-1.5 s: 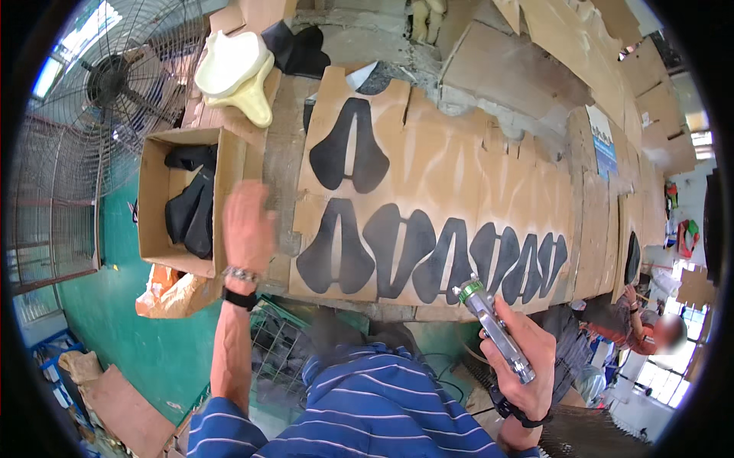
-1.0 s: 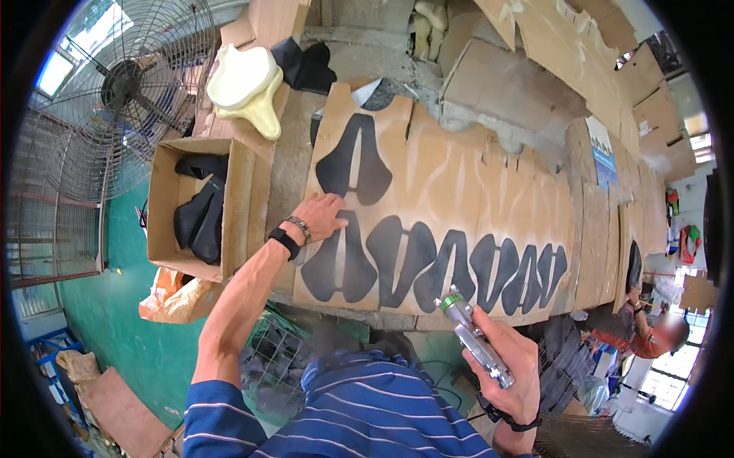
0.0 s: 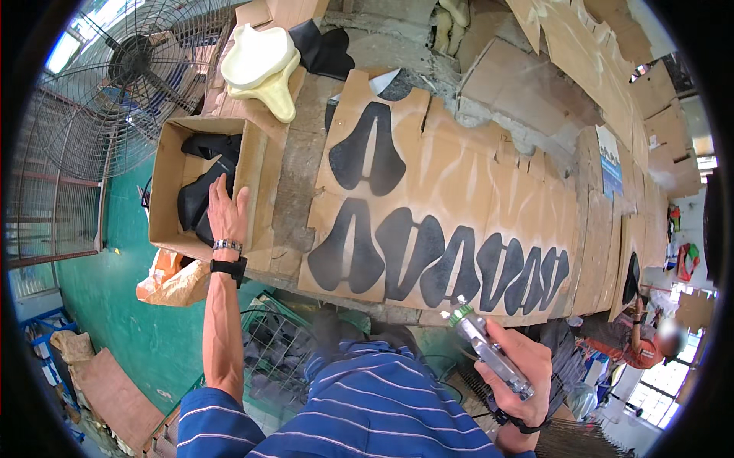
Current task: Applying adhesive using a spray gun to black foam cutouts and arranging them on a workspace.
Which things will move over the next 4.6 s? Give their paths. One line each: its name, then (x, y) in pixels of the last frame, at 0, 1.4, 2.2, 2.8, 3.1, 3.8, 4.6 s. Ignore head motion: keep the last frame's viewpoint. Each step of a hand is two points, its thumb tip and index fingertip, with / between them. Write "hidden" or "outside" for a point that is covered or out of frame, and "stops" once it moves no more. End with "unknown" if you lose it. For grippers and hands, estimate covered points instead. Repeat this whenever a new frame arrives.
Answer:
metal spray gun with green collar: (490, 349) (500, 324) (499, 319) (508, 320) (501, 340) (490, 355) (511, 351)
right hand: (478, 371)/(488, 324) (484, 341)/(505, 292) (480, 341)/(501, 288) (491, 335)/(514, 290) (489, 357)/(505, 311) (479, 371)/(493, 326) (498, 363)/(520, 318)

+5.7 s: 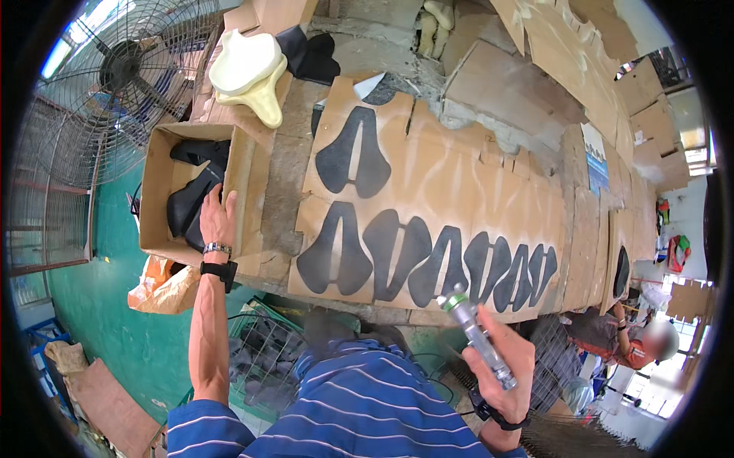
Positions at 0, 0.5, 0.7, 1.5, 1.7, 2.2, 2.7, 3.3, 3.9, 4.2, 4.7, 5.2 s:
metal spray gun with green collar: (479, 340) (463, 358) (475, 360) (431, 382) (422, 386) (409, 391) (409, 387) (410, 343) hidden hidden hidden (418, 311)
black saddle-shaped foam cutout: (189, 203) (189, 203) (189, 203) (204, 195) (205, 193) (209, 194) (198, 193) (233, 266) (267, 283) (269, 293) (269, 299) (309, 284)
left hand: (231, 193)/(218, 185) (234, 192)/(221, 184) (231, 194)/(216, 185) (224, 219)/(210, 208) (225, 224)/(211, 209) (216, 216)/(210, 211) (165, 193)/(168, 196) (196, 248)/(239, 235) (255, 268)/(288, 252) (257, 275)/(289, 260) (285, 299)/(290, 273) (312, 294)/(320, 268)
right hand: (470, 351)/(485, 304) (454, 371)/(465, 326) (460, 372)/(477, 335) (417, 388)/(429, 366) (410, 392)/(421, 369) (398, 398)/(407, 372) (398, 396)/(406, 370) (400, 355)/(409, 341) (410, 308)/(418, 294) (415, 307)/(421, 296) (417, 307)/(423, 304) (412, 319)/(415, 305)

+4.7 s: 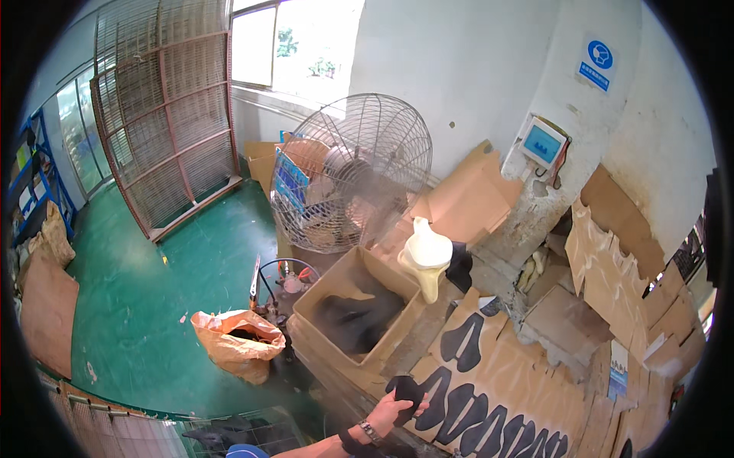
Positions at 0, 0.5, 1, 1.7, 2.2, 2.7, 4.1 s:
black saddle-shaped foam cutout: (406, 396) (440, 397) (492, 386) (529, 368) (515, 361) (499, 355) (523, 312)
left hand: (412, 402)/(420, 389) (431, 405)/(439, 393) (486, 377)/(487, 373) (522, 360)/(524, 357) (515, 344)/(519, 343) (485, 355)/(472, 356) (514, 305)/(511, 302)

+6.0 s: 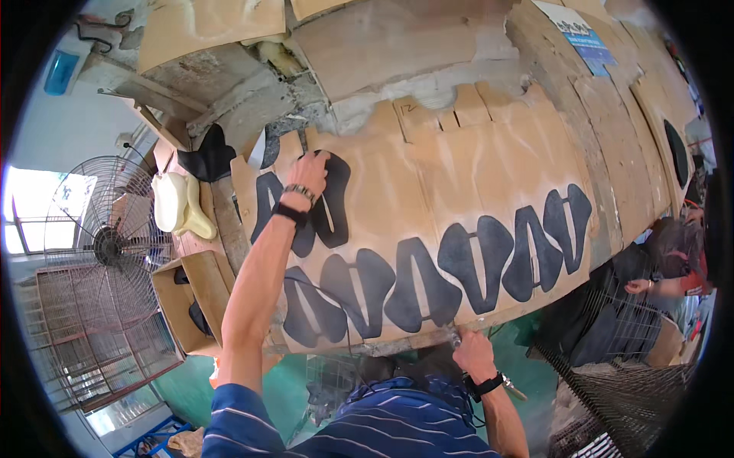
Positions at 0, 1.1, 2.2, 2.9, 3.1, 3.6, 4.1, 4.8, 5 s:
black saddle-shaped foam cutout: (322, 200) (328, 191) (331, 190) (332, 188) (326, 181) (326, 183) (327, 183) (329, 187) (329, 191)
left hand: (323, 173)/(323, 161) (303, 169)/(292, 155) (304, 164)/(298, 154) (331, 187)/(327, 173) (355, 220)/(342, 206) (352, 226)/(352, 214) (345, 226)/(345, 218) (346, 243)/(346, 231) (342, 260)/(348, 236)

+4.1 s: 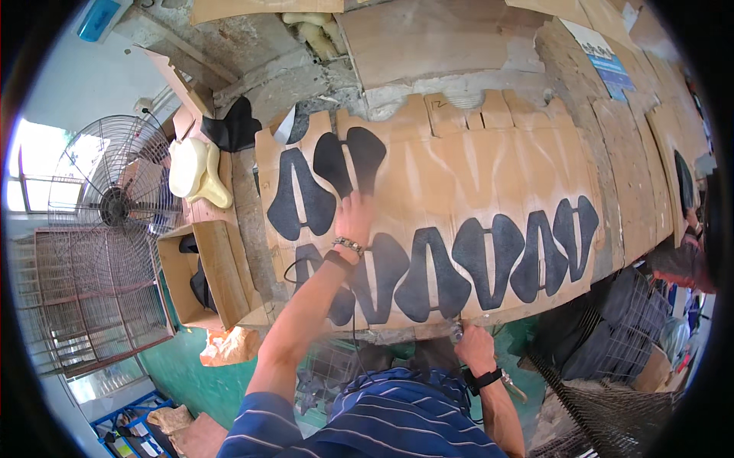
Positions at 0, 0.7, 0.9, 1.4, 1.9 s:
metal spray gun with green collar: (456, 334) (459, 334) (465, 337) (474, 352) (489, 379)
left hand: (362, 210)/(363, 202) (361, 227)/(363, 216) (356, 243)/(365, 220) (349, 236)/(366, 223) (337, 201)/(347, 193)
right hand: (464, 341)/(466, 334) (466, 341)/(467, 333) (469, 342)/(467, 329) (474, 362)/(477, 338) (481, 389)/(493, 365)

